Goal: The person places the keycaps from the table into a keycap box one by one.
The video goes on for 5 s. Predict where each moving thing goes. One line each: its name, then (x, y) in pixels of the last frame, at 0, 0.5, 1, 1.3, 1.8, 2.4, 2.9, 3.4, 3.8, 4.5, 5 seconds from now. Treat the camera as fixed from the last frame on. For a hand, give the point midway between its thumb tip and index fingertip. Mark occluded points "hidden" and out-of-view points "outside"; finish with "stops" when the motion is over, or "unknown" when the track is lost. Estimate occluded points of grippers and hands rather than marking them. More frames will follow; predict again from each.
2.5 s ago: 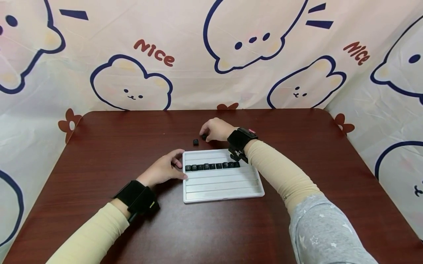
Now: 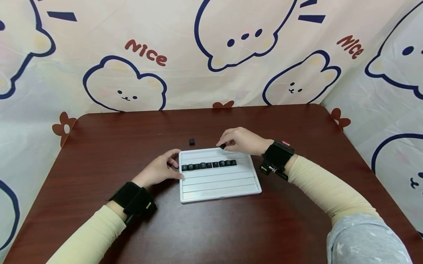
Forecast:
black keycap: (223, 146) (230, 149) (238, 153) (239, 155) (240, 157) (239, 160) stops
right hand: (228, 149) (236, 151) (244, 155) (246, 156) (246, 159) (246, 163) (245, 163) (246, 164) (246, 163) (247, 160) (237, 148)

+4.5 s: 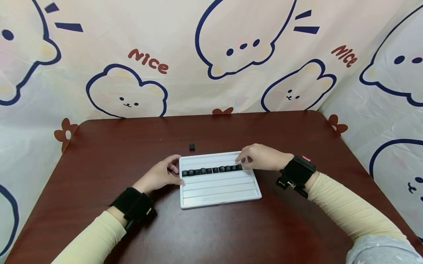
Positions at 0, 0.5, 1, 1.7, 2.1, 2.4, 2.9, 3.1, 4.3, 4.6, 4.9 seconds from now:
black keycap: (192, 147) (192, 147) (192, 147) (192, 147) (193, 147) (193, 147) (193, 148) (197, 147) (214, 150) (221, 154) (229, 156)
right hand: (247, 165) (237, 153) (218, 149) (196, 145) (195, 149) (196, 150) (200, 151) (202, 149) (219, 154) (227, 156) (235, 158)

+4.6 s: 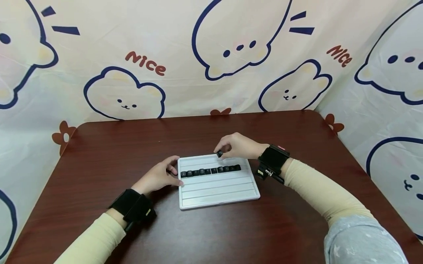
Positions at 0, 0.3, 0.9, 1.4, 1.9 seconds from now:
black keycap: (219, 154) (227, 156) (241, 161) (244, 165) (244, 166)
right hand: (225, 157) (233, 159) (246, 165) (248, 169) (248, 170)

